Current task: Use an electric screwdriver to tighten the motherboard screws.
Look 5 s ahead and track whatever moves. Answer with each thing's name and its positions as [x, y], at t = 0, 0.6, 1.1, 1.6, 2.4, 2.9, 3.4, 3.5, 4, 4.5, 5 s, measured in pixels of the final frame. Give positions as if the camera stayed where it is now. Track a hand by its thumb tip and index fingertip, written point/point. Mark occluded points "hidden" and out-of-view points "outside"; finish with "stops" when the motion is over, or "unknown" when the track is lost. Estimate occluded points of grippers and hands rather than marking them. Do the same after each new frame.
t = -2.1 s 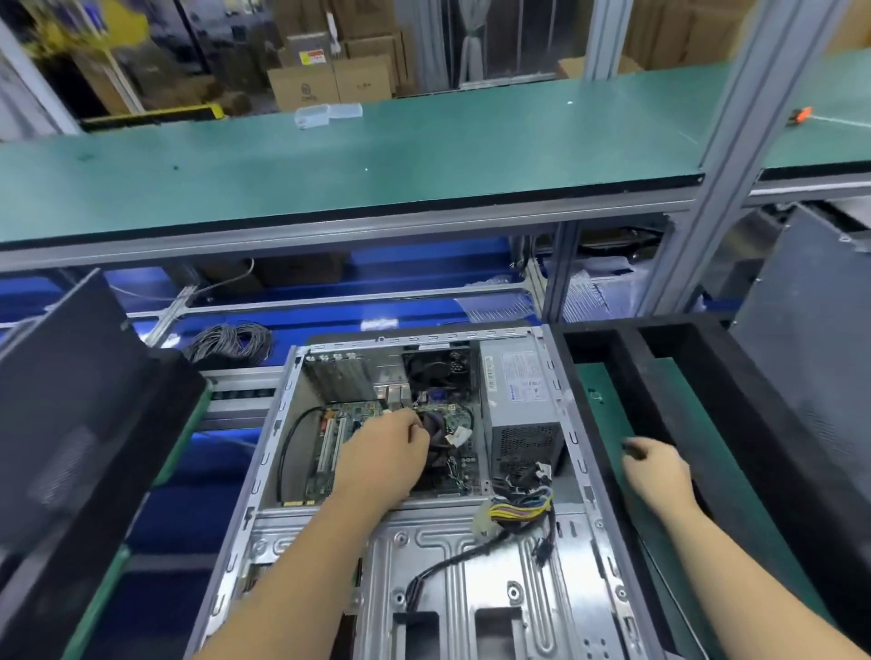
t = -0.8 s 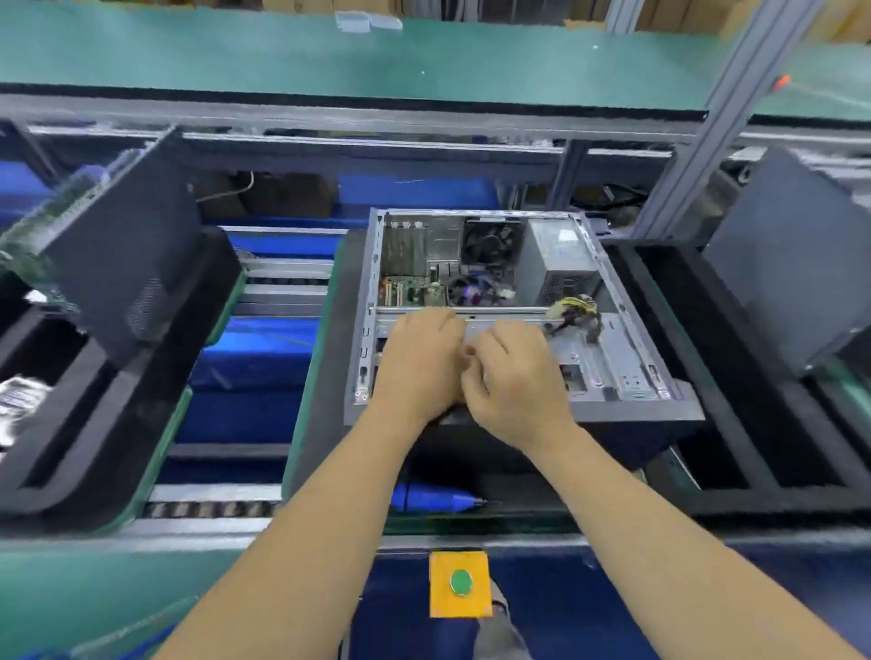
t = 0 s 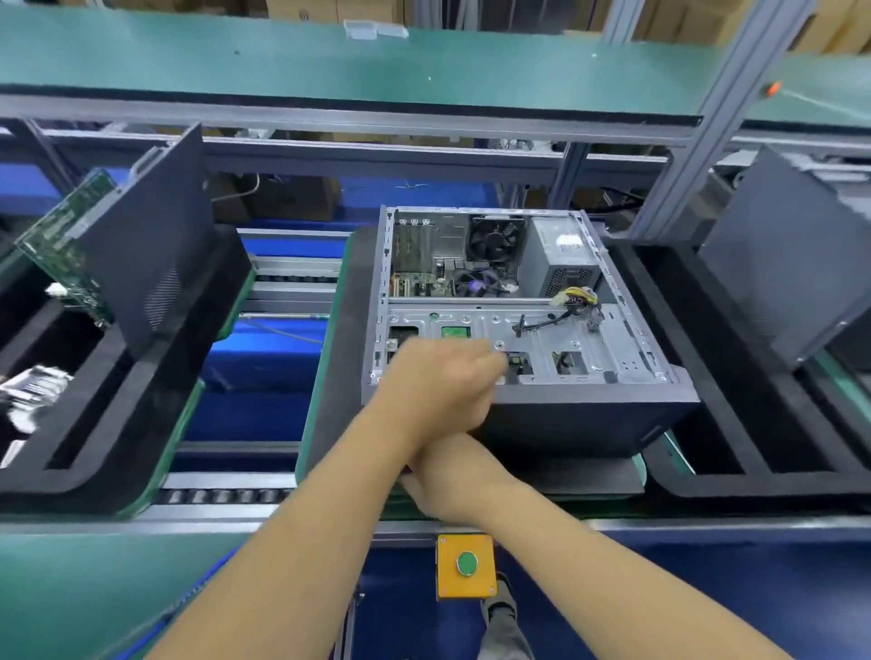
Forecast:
blue electric screwdriver: [487, 300] [514, 200] [497, 203] [456, 225] [458, 230] [454, 232] [455, 229] [454, 232] [454, 233] [464, 221] [459, 247]
left hand: [467, 370]/[471, 384] [477, 211]/[487, 209] [434, 295]/[438, 300] [444, 303]/[434, 308] [469, 304]/[448, 320] [468, 306]/[448, 313] [467, 308]/[450, 316] [467, 308]/[451, 318] [467, 307]/[449, 317] [454, 299]/[448, 300] [406, 249]/[412, 242]
right hand: [400, 467]/[402, 473] [487, 196]/[499, 184] [487, 194]/[488, 189] [454, 192]/[447, 216] [460, 193]/[450, 220] [452, 200]/[448, 227] [455, 196]/[447, 223] [451, 199]/[444, 228] [451, 207]/[443, 229] [468, 183]/[458, 217] [454, 210]/[450, 242]

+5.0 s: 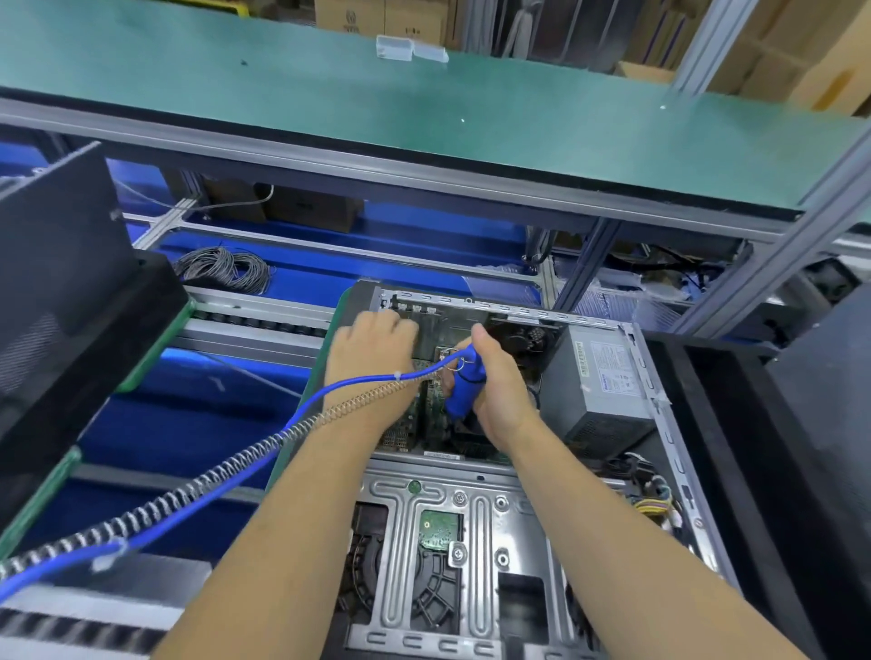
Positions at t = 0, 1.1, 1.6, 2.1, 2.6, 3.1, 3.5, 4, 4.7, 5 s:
blue electric screwdriver: [465, 382] [458, 384] [512, 341] [538, 336] [547, 353] [543, 357] [540, 360] [553, 360] [551, 388] [550, 389]
left hand: [398, 354]/[408, 342] [368, 358]/[367, 328] [385, 358]/[370, 310] [488, 455]/[493, 375] [488, 448]/[500, 379] [490, 448]/[493, 371] [488, 450]/[490, 376] [484, 446]/[510, 380] [494, 446]/[508, 397] [494, 445]/[508, 392]
right hand: [465, 327]/[454, 366] [451, 346]/[441, 374] [525, 282]/[502, 322] [550, 278]/[531, 327] [566, 304]/[539, 342] [559, 310]/[537, 344] [548, 319]/[533, 347] [569, 313]/[547, 351] [558, 335]/[539, 373] [556, 340]/[539, 375]

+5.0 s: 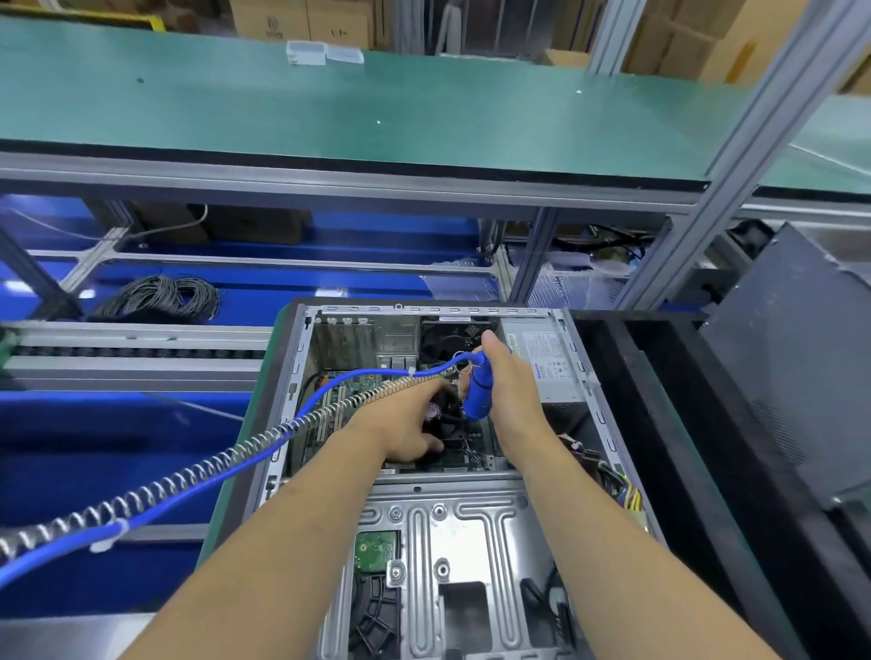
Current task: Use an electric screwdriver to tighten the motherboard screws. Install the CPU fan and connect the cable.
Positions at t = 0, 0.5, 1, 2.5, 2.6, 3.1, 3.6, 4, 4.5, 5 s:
open desktop computer case: [449, 479] [449, 479] [449, 479] [449, 479] [449, 479] [449, 479] [449, 479] [449, 479] [460, 463] [460, 431]
blue electric screwdriver: [479, 386] [477, 392] [494, 378] [479, 349] [470, 362] [435, 419] [361, 628] outside outside outside
CPU fan with heatsink: [444, 414] [444, 414] [439, 413] [431, 370] [436, 382] [428, 409] [416, 384] [407, 364] stops
left hand: [440, 448]/[450, 392] [434, 450]/[441, 385] [432, 451]/[440, 384] [452, 425]/[431, 374] [449, 435]/[430, 394] [431, 436]/[420, 436] [322, 541]/[344, 615] [420, 596]/[415, 569] [424, 576]/[394, 568] [417, 516]/[404, 512]
right hand: [478, 337]/[468, 373] [475, 350]/[467, 373] [507, 336]/[488, 364] [456, 358]/[455, 327] [451, 374]/[453, 331] [424, 422]/[431, 376] [350, 550]/[364, 499] outside outside outside/[330, 647]

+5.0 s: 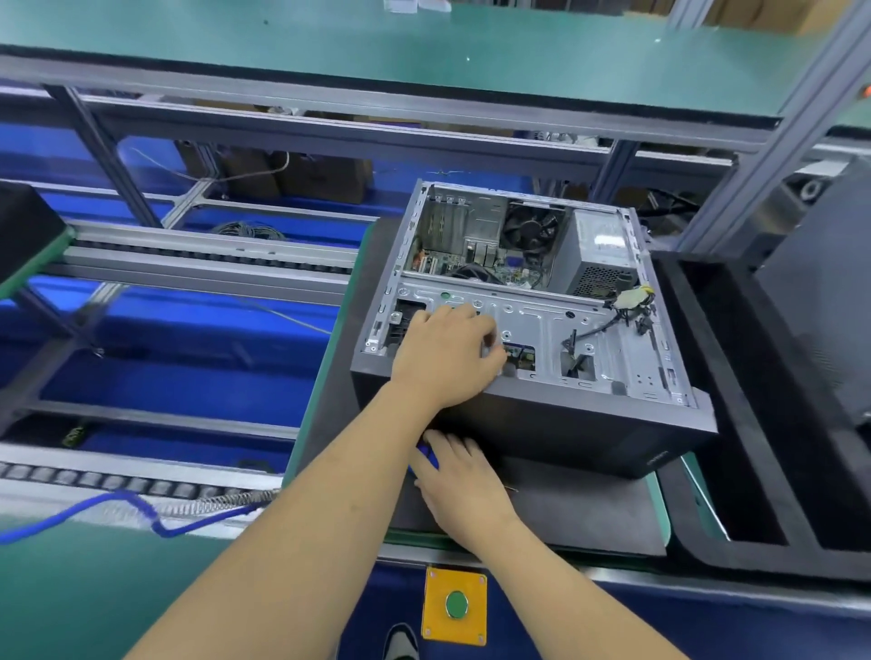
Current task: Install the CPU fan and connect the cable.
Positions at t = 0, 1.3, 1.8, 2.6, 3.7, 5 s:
open desktop computer case: [528, 305] [506, 305] [493, 302] [481, 290] [526, 298] [514, 306]
blue electric screwdriver: [427, 456] [445, 468] stops
left hand: [498, 341]/[485, 344] [497, 307]/[488, 312] [446, 300]/[397, 258] [394, 228]/[381, 210] [470, 266]/[409, 224] [397, 271]/[392, 229]
right hand: [428, 500]/[415, 453] [634, 244]/[639, 227] [644, 246]/[668, 225] [637, 318]/[646, 326] [693, 240]/[721, 245] [623, 287]/[640, 282]

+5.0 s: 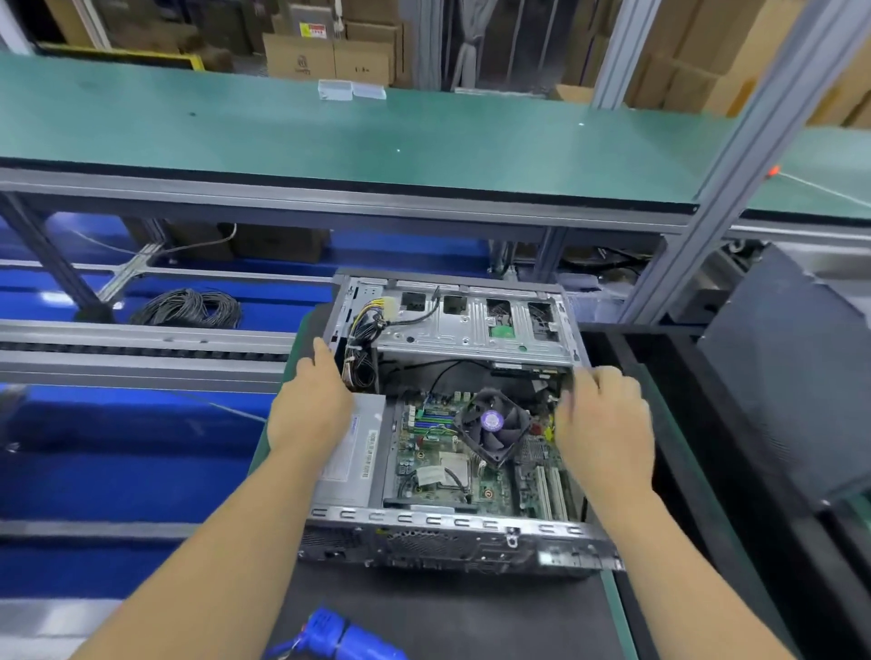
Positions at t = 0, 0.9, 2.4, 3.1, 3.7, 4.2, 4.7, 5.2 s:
CPU fan with heatsink: [493, 423] [519, 346] [793, 588] stops
square CPU chip: [453, 467] [453, 467] [453, 467] [453, 467] [453, 467] [453, 467] [459, 473] [479, 396]
left hand: [319, 387]/[312, 339] [505, 310]/[502, 295] [514, 359]/[508, 363] [432, 491]/[425, 496] [428, 494]/[424, 481] [445, 475]/[444, 461] [439, 485]/[444, 465] [486, 413]/[474, 402]
right hand: [561, 398]/[579, 389] [545, 327]/[524, 336] [537, 372]/[522, 376] [466, 500]/[479, 479] [480, 431]/[483, 430] [471, 438]/[467, 438] [474, 433]/[476, 440] [503, 354]/[475, 370]

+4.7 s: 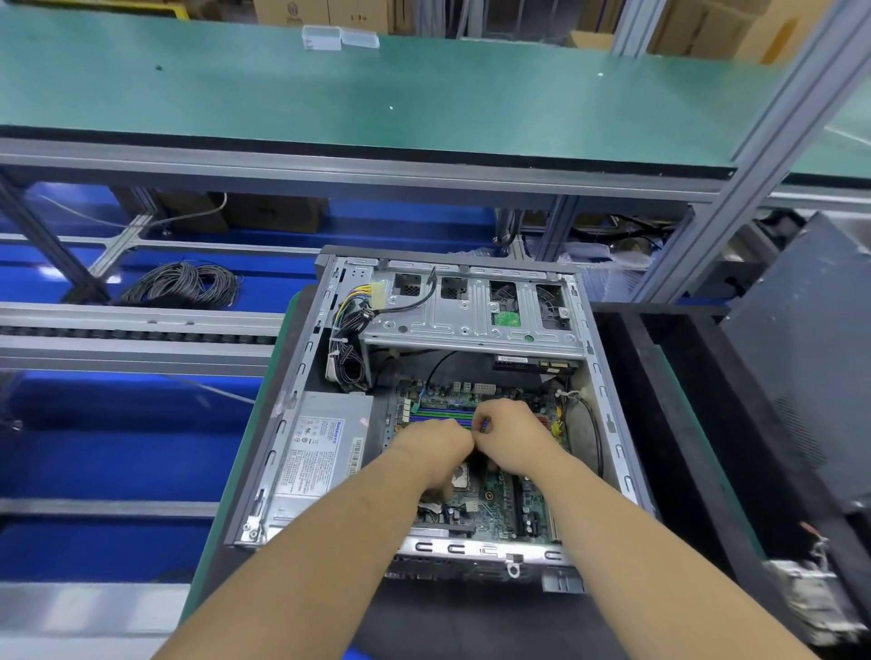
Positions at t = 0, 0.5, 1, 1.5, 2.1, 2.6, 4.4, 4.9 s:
square CPU chip: [459, 475] [481, 396] [610, 360] [594, 425] [630, 433] hidden hidden hidden
left hand: [437, 487]/[442, 466] [488, 415]/[475, 402] [574, 388]/[588, 363] [616, 404]/[593, 357] [556, 381]/[550, 383] [409, 400]/[396, 391] unknown
right hand: [476, 430]/[478, 437] [508, 350]/[476, 366] [600, 387]/[611, 324] [603, 437]/[577, 400] [627, 324]/[604, 327] [517, 402]/[520, 420] [483, 403]/[484, 410] [482, 408]/[477, 403]

